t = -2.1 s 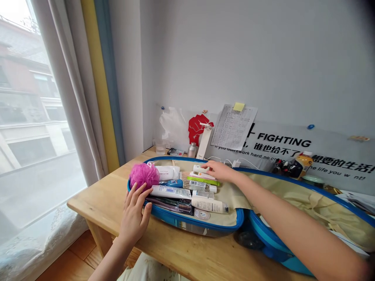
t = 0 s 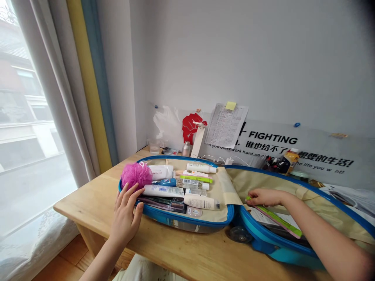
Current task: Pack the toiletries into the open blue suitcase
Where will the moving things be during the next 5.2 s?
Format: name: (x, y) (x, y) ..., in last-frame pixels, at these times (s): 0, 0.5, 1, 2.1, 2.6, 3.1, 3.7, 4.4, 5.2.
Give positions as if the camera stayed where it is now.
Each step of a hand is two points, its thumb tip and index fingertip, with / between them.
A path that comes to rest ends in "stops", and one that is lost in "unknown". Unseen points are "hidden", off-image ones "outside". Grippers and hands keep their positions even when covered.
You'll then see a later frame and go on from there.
long white carton: (284, 222) (284, 222) (284, 222) (284, 222) (267, 217) (269, 212) (176, 156) (158, 164) (158, 164)
green toothbrush pack: (274, 217) (215, 161) (188, 176) (195, 177) stops
right hand: (244, 200)/(250, 202) (205, 157)/(202, 161) (177, 176)/(179, 173) (250, 210)/(255, 214) (285, 228)/(261, 214) (294, 218)/(268, 205) (184, 162)/(186, 155) (177, 158)/(177, 155) unknown

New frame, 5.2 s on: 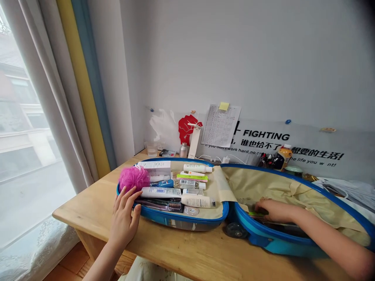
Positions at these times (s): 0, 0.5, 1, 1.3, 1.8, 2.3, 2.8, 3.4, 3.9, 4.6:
green toothbrush pack: hidden (256, 212) (221, 171) (193, 173) stops

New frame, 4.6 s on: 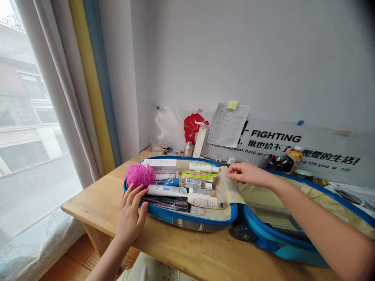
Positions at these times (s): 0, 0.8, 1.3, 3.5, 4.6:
black cylindrical bottle: (293, 233) (287, 220) (197, 172) (176, 182) (176, 182)
white and blue box: hidden hidden hidden (315, 229) (157, 197)
right hand: (228, 178)/(228, 180) (278, 227)/(261, 213) (191, 186)/(184, 161) (321, 239)/(298, 220) (165, 205)/(168, 195)

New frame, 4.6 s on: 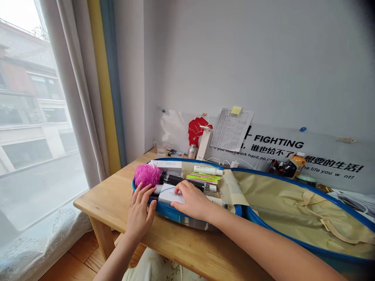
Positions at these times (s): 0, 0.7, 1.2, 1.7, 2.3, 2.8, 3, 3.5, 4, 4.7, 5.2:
open blue suitcase: (247, 208) (247, 208) (247, 208) (246, 206) (217, 204) (206, 199) stops
long white carton: (167, 165) (167, 165) (167, 165) (167, 165) (167, 165) (167, 165) (167, 165) (139, 154) (152, 144) (173, 130) (236, 204)
white and blue box: (172, 194) (139, 180) stops
left hand: (153, 199)/(156, 189) (165, 209)/(170, 196) (202, 217)/(203, 214) (191, 213)/(190, 213) (144, 202)/(145, 197) (127, 194)/(129, 187) (127, 192)/(129, 188) (131, 159)/(137, 155) (145, 157)/(146, 152) (171, 137)/(173, 125) (241, 216)/(242, 193)
right hand: (172, 204)/(175, 195) (273, 241)/(268, 224) unknown

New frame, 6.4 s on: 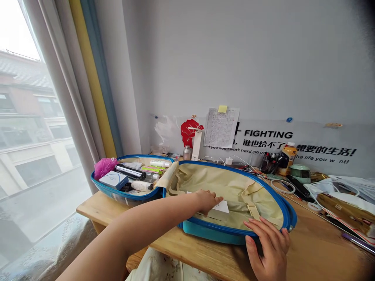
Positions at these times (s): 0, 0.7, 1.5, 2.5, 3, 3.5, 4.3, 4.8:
black cylindrical bottle: (129, 172) (131, 173) (181, 161) (209, 218) (213, 213) stops
white and blue box: (114, 180) (114, 180) (114, 180) (114, 180) (114, 180) (115, 181) (247, 203) hidden
left hand: (205, 215)/(222, 198) (131, 173)/(135, 167) (178, 170)/(179, 155) (201, 220)/(206, 209) (175, 174)/(175, 166) (131, 170)/(127, 168) (266, 197)/(242, 192) unknown

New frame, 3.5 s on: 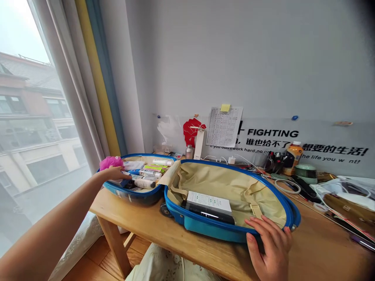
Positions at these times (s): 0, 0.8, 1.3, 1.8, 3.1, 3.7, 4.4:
white and blue box: (119, 178) (248, 201) hidden hidden (240, 213) stops
small white tube: (162, 162) (162, 162) (162, 162) (162, 162) (164, 161) (174, 150) (199, 187)
left hand: (134, 168)/(130, 166) (268, 195)/(244, 191) unknown

